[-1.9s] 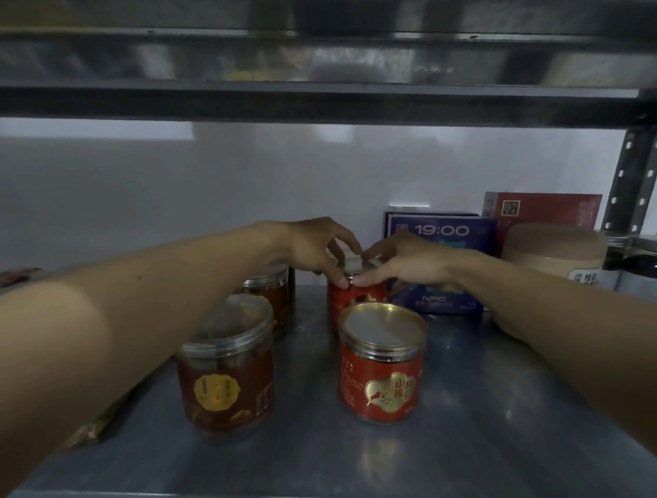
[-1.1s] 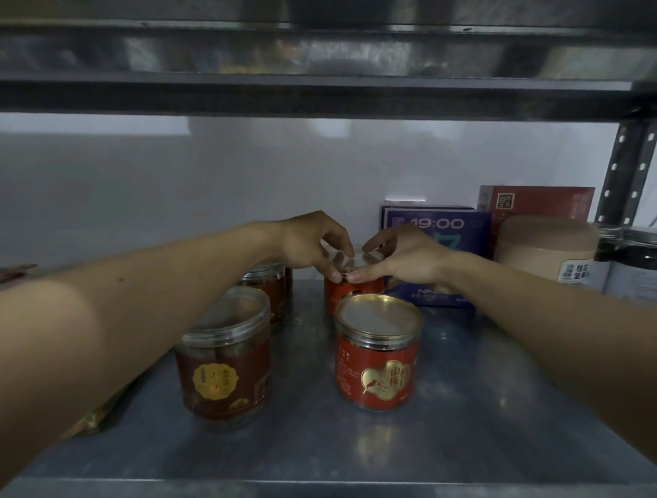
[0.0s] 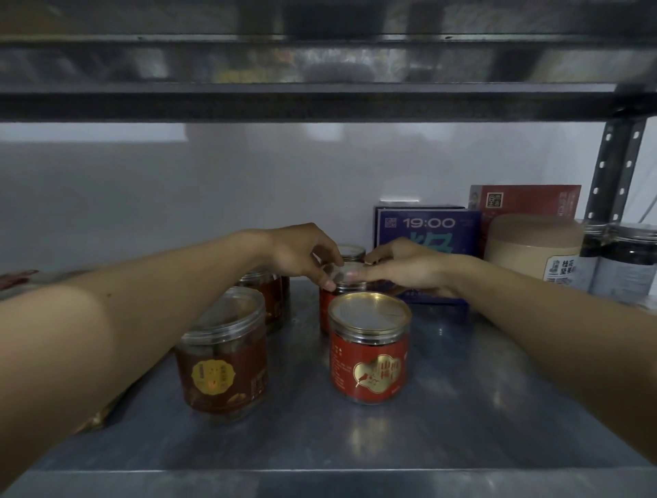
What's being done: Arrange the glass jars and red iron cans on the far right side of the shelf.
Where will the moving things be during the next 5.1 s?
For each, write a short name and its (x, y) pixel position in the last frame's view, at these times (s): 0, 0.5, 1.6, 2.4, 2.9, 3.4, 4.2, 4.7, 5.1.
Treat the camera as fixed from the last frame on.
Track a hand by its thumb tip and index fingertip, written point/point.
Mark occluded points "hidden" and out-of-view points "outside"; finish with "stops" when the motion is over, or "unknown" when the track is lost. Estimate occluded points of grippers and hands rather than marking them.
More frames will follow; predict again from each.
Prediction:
red can with gold lid: (369, 349) (369, 349) (369, 349) (369, 349) (369, 349) (369, 349) (369, 349) (374, 369) (374, 362)
left hand: (338, 285)/(344, 267) (360, 285)/(358, 268) (323, 317)/(314, 316) (313, 275)/(351, 297) (321, 276)/(356, 293) (339, 293)/(335, 271) (324, 306)/(352, 311) (354, 329)/(365, 310) (208, 359)/(183, 316)
right hand: (344, 272)/(357, 266) (379, 274)/(376, 266) (415, 298)/(403, 295) (415, 261)/(389, 284) (389, 275)/(356, 296) (363, 286)/(371, 270) (407, 302)/(382, 307) (400, 327)/(377, 324) (268, 376)/(304, 304)

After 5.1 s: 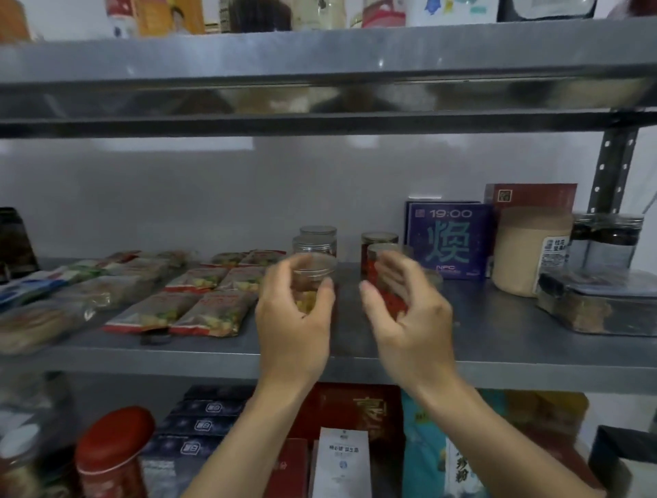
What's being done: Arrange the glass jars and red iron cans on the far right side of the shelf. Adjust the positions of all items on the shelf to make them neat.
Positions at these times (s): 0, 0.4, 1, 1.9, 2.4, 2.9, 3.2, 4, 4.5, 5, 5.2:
left hand: (328, 274)/(313, 252) (313, 307)/(294, 267) (282, 245)/(301, 251) (283, 241)/(320, 258) (282, 242)/(318, 258) (285, 248)/(306, 258) (274, 235)/(271, 225) (22, 370)/(47, 312) (159, 340)/(170, 288) (163, 341)/(180, 300) (161, 339)/(175, 292)
right hand: (361, 284)/(378, 248) (304, 305)/(335, 276) (344, 236)/(344, 252) (337, 239)/(310, 255) (337, 241)/(307, 258) (338, 241)/(313, 261) (316, 226)/(337, 224) (48, 371)/(114, 295) (152, 354)/(193, 290) (154, 348)/(198, 293) (152, 343)/(193, 290)

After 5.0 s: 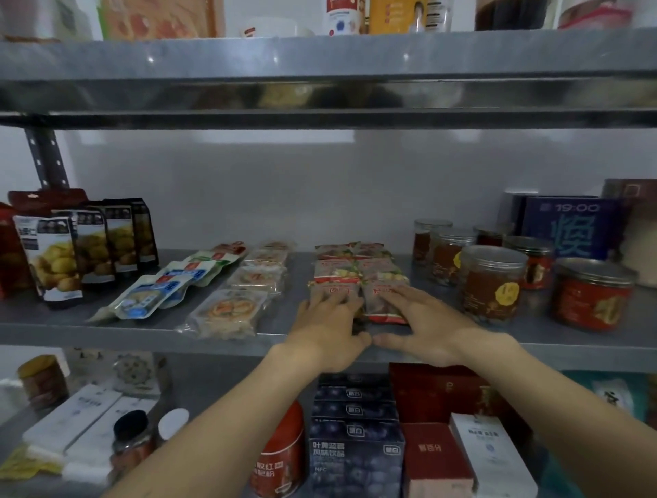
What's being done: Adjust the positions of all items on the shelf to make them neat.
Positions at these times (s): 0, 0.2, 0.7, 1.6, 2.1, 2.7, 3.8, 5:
left hand: (371, 328)/(363, 289) (370, 326)/(361, 282) (221, 274)/(217, 256) (237, 275)/(249, 278) (237, 247)/(243, 257) (254, 255)/(260, 261) (256, 229)/(258, 236) (157, 245)/(171, 262)
right hand: (368, 334)/(377, 283) (365, 330)/(374, 279) (233, 267)/(261, 247) (238, 277)/(275, 269) (264, 248)/(281, 249) (271, 257)/(276, 263) (281, 239)/(290, 244) (183, 261)/(184, 266)

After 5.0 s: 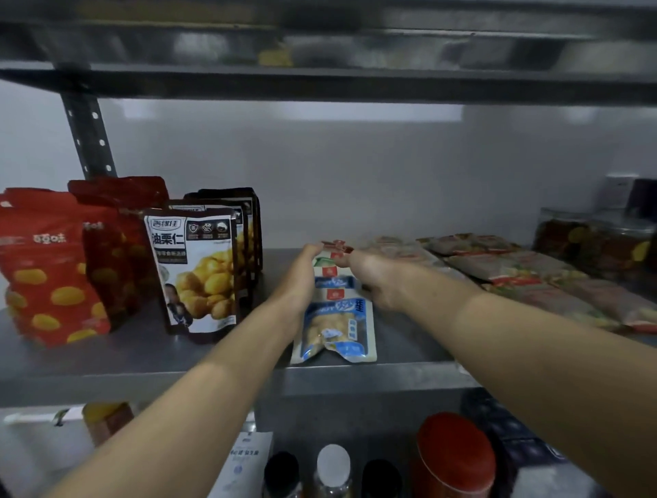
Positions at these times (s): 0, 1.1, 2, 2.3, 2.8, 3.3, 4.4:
left hand: (324, 249)/(347, 271) (314, 232)/(340, 266) (300, 208)/(306, 231) (299, 211)/(305, 235) (302, 209)/(317, 243) (306, 213)/(321, 254) (339, 232)/(321, 220)
right hand: (334, 267)/(327, 273) (336, 251)/(329, 260) (340, 232)/(338, 243) (336, 230)/(335, 241) (335, 230)/(332, 235) (330, 228)/(326, 236) (338, 232)/(348, 208)

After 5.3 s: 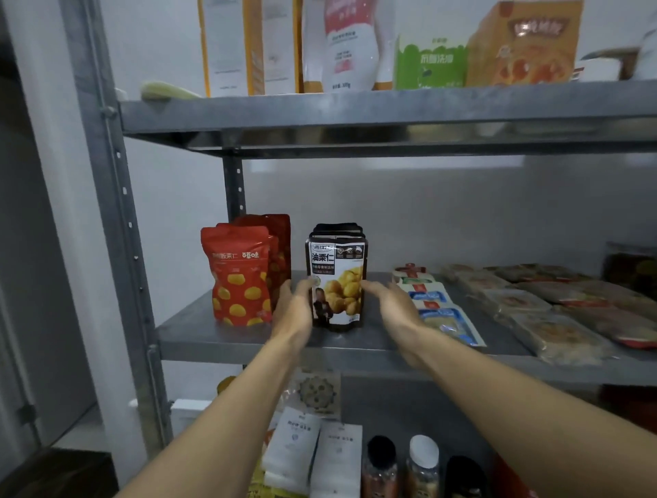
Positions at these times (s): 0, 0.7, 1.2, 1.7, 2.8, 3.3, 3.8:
left hand: (310, 276)/(300, 279) (333, 304)/(341, 280) (313, 293)/(316, 270) (301, 247)/(318, 257) (321, 248)/(339, 261) (316, 243)/(335, 257) (324, 250)/(335, 264)
right hand: (361, 280)/(387, 279) (334, 314)/(338, 277) (363, 291)/(364, 270) (368, 243)/(369, 264) (369, 240)/(343, 263) unknown

